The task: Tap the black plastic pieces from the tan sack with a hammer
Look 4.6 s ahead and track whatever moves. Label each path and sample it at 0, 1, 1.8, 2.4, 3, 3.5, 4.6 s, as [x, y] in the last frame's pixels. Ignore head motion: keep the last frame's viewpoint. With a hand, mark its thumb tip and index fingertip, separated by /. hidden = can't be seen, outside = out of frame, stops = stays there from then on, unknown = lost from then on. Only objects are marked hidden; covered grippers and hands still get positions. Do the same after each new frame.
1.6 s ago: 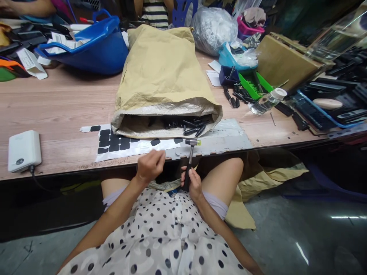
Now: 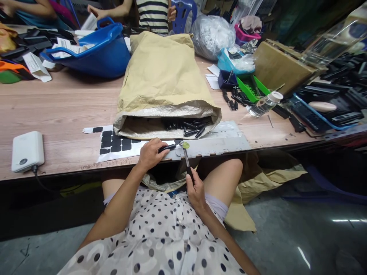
black plastic piece: [167, 147] [167, 148] [173, 170] hidden hidden hidden hidden
black plastic piece: hidden hidden hidden hidden [188, 135] [168, 148] [169, 147]
left hand: [167, 149]/[168, 147] [166, 150]/[168, 147] [169, 168]/[173, 165] [167, 180]/[170, 178] [185, 137]/[184, 136] [166, 149]/[166, 147] [167, 150]/[169, 147]

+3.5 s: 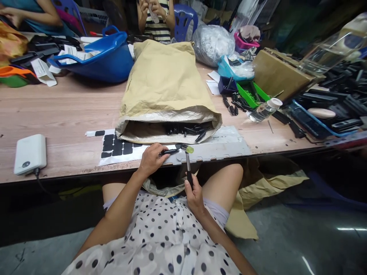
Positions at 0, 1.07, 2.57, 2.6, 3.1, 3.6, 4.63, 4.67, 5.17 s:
left hand: [167, 153]/[167, 151] [167, 154]/[170, 151] [189, 133]/[191, 130] [189, 133]/[190, 131] [169, 150]/[169, 148] [169, 151]/[170, 149] [171, 153]/[172, 150] [171, 153]/[172, 150] [171, 152]/[171, 156]

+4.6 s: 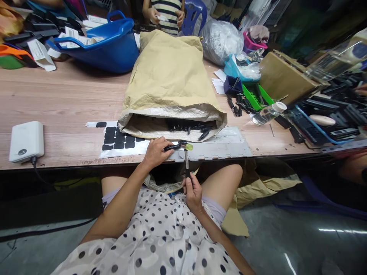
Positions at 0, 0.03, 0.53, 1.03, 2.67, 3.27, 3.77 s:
left hand: [171, 150]/[173, 147] [171, 150]/[173, 147] [173, 148]/[172, 153] [168, 173]/[170, 171] [171, 149]/[172, 147] stops

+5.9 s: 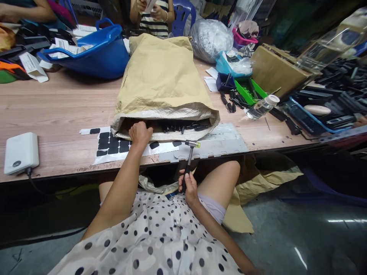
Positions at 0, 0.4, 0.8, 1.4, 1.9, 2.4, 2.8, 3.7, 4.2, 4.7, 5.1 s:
small hammer with yellow tip and black handle: [189, 165] [188, 165] [188, 165] [182, 168] [192, 164] [191, 165] [191, 165] [190, 166] [191, 165] [185, 166] [179, 167]
left hand: [149, 129]/[147, 128] [170, 150]/[171, 148] [171, 150]/[171, 147] [170, 149]/[171, 147] [171, 150]/[171, 148] [170, 144]/[170, 149] [171, 158]/[172, 163] [184, 130]/[182, 129] [167, 149]/[168, 147] stops
right hand: [185, 173]/[180, 173] [184, 174]/[180, 174] [186, 178]/[183, 173] [181, 179]/[178, 174] [189, 174]/[183, 174] [189, 173]/[183, 173] [189, 173]/[183, 173] [189, 173]/[182, 174] [188, 174]/[183, 173] [184, 178]/[180, 173] [179, 178]/[177, 174]

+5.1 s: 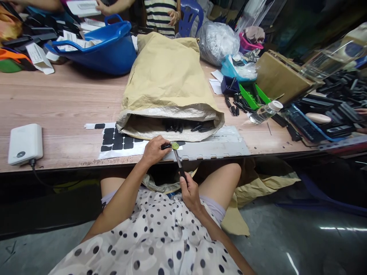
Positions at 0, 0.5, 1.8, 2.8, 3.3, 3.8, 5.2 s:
small hammer with yellow tip and black handle: [180, 167] [190, 163] [192, 167] hidden [187, 166] hidden [192, 162]
left hand: [169, 148]/[170, 146] [170, 148]/[170, 147] [200, 134]/[200, 133] [171, 148]/[172, 146] [171, 148]/[173, 146] [171, 148]/[172, 146] [186, 142]/[187, 142]
right hand: [180, 178]/[178, 173] [188, 171]/[181, 172] [188, 176]/[184, 177] unknown

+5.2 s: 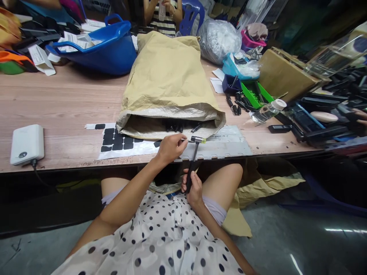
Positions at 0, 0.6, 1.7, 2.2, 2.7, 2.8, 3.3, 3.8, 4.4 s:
black plastic piece: [196, 128] [195, 129] [171, 147] [171, 146] [171, 147] [172, 146] [170, 175] hidden hidden
left hand: [186, 142]/[187, 142] [190, 133]/[189, 133] [171, 149]/[172, 147] [171, 149]/[173, 147] [171, 149]/[172, 147] [171, 149]/[172, 146] [169, 178]/[169, 177] [161, 126]/[161, 126] [164, 142]/[166, 139]
right hand: [192, 171]/[185, 172] [193, 173]/[186, 174] [188, 177]/[185, 170] unknown

